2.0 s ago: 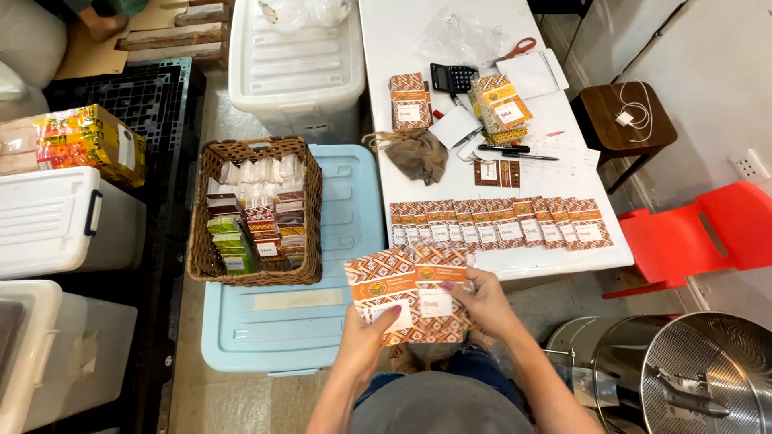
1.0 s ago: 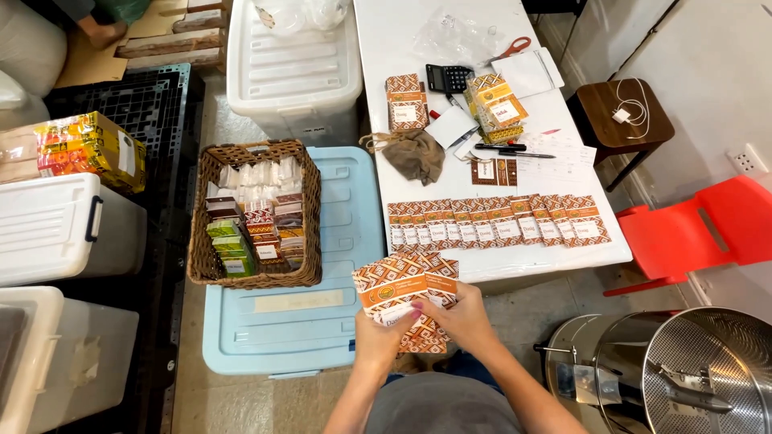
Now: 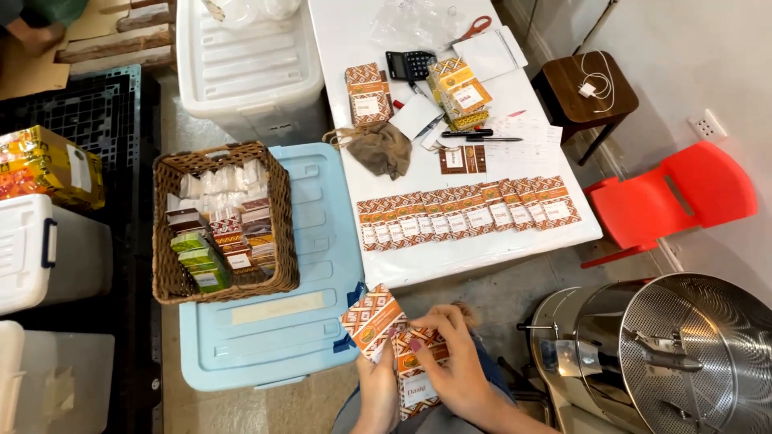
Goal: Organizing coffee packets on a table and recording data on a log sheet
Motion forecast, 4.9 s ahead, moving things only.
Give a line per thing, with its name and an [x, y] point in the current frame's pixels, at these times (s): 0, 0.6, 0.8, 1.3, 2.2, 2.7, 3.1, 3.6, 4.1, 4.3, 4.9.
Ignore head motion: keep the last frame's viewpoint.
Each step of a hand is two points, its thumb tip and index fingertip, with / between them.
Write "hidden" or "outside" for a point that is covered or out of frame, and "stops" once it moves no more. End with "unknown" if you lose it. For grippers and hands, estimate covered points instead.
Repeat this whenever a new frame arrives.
bunch of orange patterned coffee packets: [374, 321] [416, 283] [428, 262] [429, 262] [444, 242] [406, 253] [395, 255] [377, 260] [376, 267] [388, 269] [384, 269]
small stack of orange patterned coffee packets: [420, 368] [457, 316] [476, 287] [572, 202] [572, 210] stops
small stack of orange patterned coffee packets: hidden hidden hidden hidden hidden [450, 229] [460, 211] [449, 224] [444, 238] [432, 248] [437, 248]
left hand: [389, 336]/[386, 327] [439, 291]/[437, 282] [449, 272]/[448, 265] [443, 262]/[436, 254] [458, 250]/[443, 236] [420, 258]/[399, 242] [411, 265]/[392, 252] [389, 266]/[377, 254] [388, 271]/[379, 259] [408, 272]/[392, 260] [399, 273]/[383, 262]
right hand: [414, 337]/[411, 326] [441, 313]/[451, 272] [467, 269]/[472, 258] [553, 192]/[579, 178] [458, 230]/[457, 231] [453, 216]/[447, 206] [467, 211]/[465, 196] [462, 220]/[459, 217] [456, 229]/[453, 202] [434, 246]/[416, 238] [444, 239]/[423, 241]

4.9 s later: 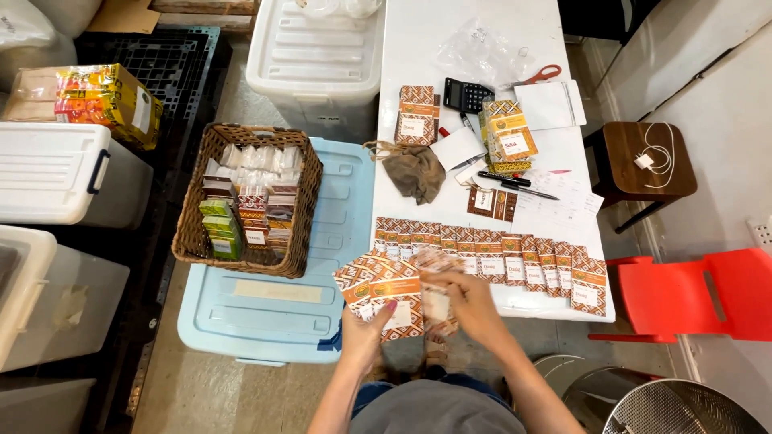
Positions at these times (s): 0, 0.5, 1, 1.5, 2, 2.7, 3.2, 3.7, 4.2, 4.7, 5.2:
bunch of orange patterned coffee packets: [381, 295] [382, 296] [378, 296] [381, 298] [384, 298] [387, 297] [360, 291] [369, 342] [378, 356] [370, 320] [390, 309]
small stack of orange patterned coffee packets: [438, 291] [436, 287] [436, 287] [431, 295] [434, 295] [422, 306] [443, 284] [451, 335] [440, 360] [441, 367] [423, 344]
left hand: [394, 304]/[383, 288] [400, 306]/[388, 290] [392, 306]/[381, 293] [397, 309]/[389, 295] [401, 310]/[391, 294] [410, 308]/[394, 292] [354, 298]/[358, 292] [359, 340]/[358, 307] [381, 353]/[376, 328] [367, 320]/[327, 299] [382, 315]/[359, 295]
right hand: [448, 284]/[426, 280] [453, 286]/[430, 263] [449, 285]/[429, 272] [437, 291]/[418, 280] [440, 285]/[422, 273] [411, 295]/[407, 290] [451, 277]/[449, 277] [462, 319]/[458, 294] [437, 353]/[452, 289] [444, 353]/[434, 322] [429, 339]/[432, 308]

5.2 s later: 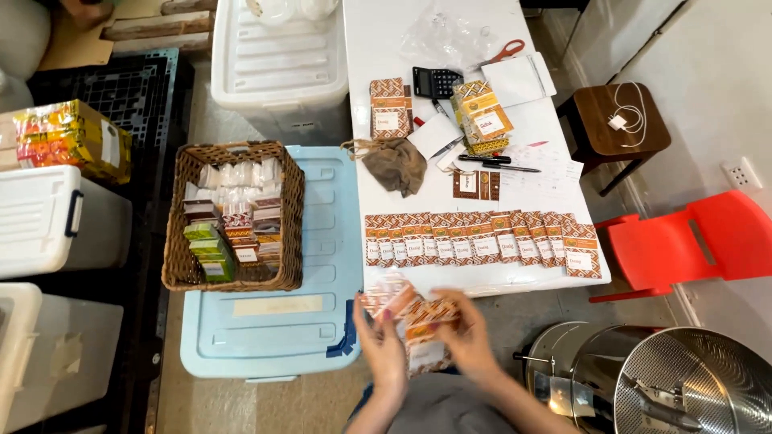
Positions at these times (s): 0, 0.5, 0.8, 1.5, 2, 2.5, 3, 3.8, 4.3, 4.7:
bunch of orange patterned coffee packets: [392, 304] [393, 320] [377, 320] [343, 332] [354, 328] [374, 321] [413, 303] [390, 314] [390, 307] [385, 308]
small stack of orange patterned coffee packets: [428, 334] [416, 360] [416, 358] [422, 285] [420, 286] [412, 287] stops
left hand: [385, 311]/[359, 296] [388, 333]/[392, 333] [374, 335]/[374, 325] [330, 334]/[328, 329] [342, 328]/[339, 316] [369, 310]/[373, 300] [409, 295]/[412, 287] [373, 301]/[379, 292] stops
right hand: [434, 327]/[433, 297] [395, 363]/[425, 320] [422, 353]/[422, 330] [423, 293]/[425, 294] [423, 290]/[427, 296] [431, 320]/[434, 324] [442, 306]/[436, 293] [426, 277]/[422, 255] stops

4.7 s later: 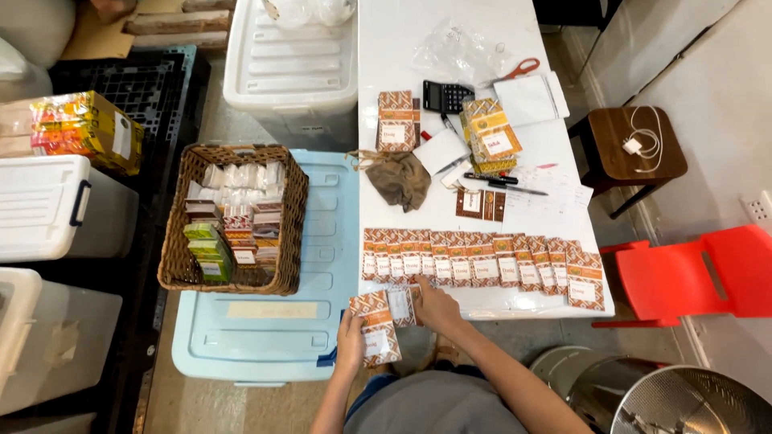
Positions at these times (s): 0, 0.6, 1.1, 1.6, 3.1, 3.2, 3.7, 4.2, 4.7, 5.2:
bunch of orange patterned coffee packets: [375, 328] [366, 325] [366, 324] [369, 321] [395, 309] [398, 309] [408, 308] [410, 313] stops
left hand: [359, 317]/[368, 309] [350, 319]/[353, 318] [350, 320]/[352, 319] [354, 317]/[357, 316] [380, 303]/[383, 302] [385, 303]/[388, 299] [394, 304]/[398, 296] [398, 306]/[398, 295] [402, 312]/[401, 302] [403, 315]/[401, 304]
right hand: [418, 296]/[416, 275] [422, 299]/[417, 274] [426, 301]/[430, 271] [444, 303]/[446, 274] [522, 293]/[528, 272] [523, 292]/[529, 272] [529, 291]/[532, 272] [531, 292]/[531, 272] stops

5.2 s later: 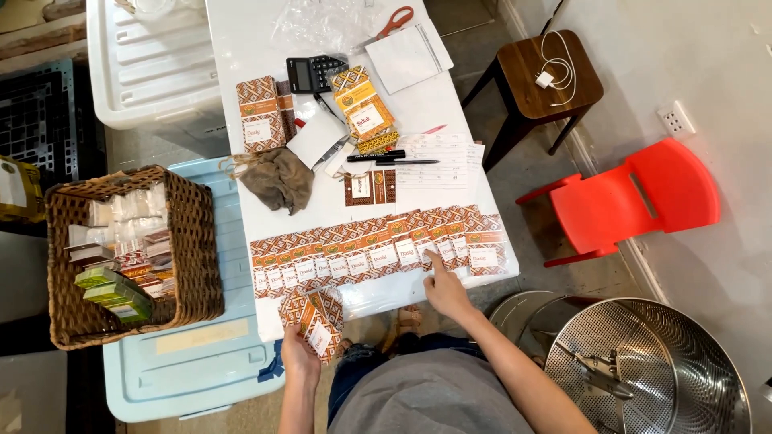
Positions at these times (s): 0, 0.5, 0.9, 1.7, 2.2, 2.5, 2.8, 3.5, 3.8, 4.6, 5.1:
bunch of orange patterned coffee packets: [311, 325] [281, 335] [293, 338] [356, 298] [374, 249] [388, 239] [392, 235] [394, 242] [392, 238] [396, 238] [400, 238]
black ballpoint pen: [407, 162] [407, 162] [407, 162] [407, 162] [407, 162] [404, 166] [441, 178] [437, 170] [467, 167] [501, 172] [491, 171]
left hand: [300, 327]/[300, 314] [270, 335]/[274, 318] [278, 342]/[278, 334] [341, 298]/[340, 301] [359, 244]/[359, 226] [393, 214]/[396, 204] [395, 207]/[400, 195] [399, 206]/[404, 197] [400, 207]/[406, 196] [405, 207]/[409, 197] [410, 209]/[413, 198]
right hand: [427, 279]/[426, 250] [434, 276]/[433, 244] [437, 283]/[440, 251] [365, 287]/[381, 296] [420, 167]/[415, 155] [418, 171]/[417, 168] [444, 177]/[431, 171] [436, 171]/[424, 164] [471, 146]/[448, 152] [482, 151]/[481, 173] [465, 152]/[473, 175]

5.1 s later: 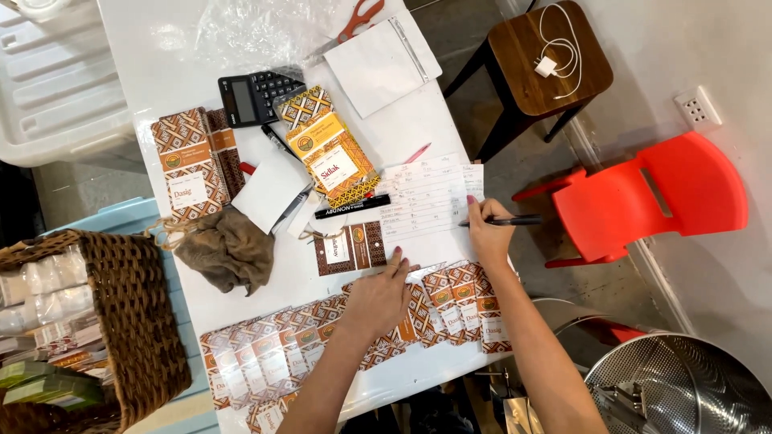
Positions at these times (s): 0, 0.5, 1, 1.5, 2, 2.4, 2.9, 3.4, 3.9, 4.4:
black ballpoint pen: [502, 221] [502, 223] [513, 215] [574, 276] [436, 231] [427, 228] [429, 229] [430, 227] stops
right hand: [467, 195]/[478, 225] [475, 195]/[479, 226] [488, 189]/[488, 217] [559, 241]/[536, 263] [406, 206]/[415, 234] [400, 208]/[411, 235] [406, 209]/[416, 236] stops

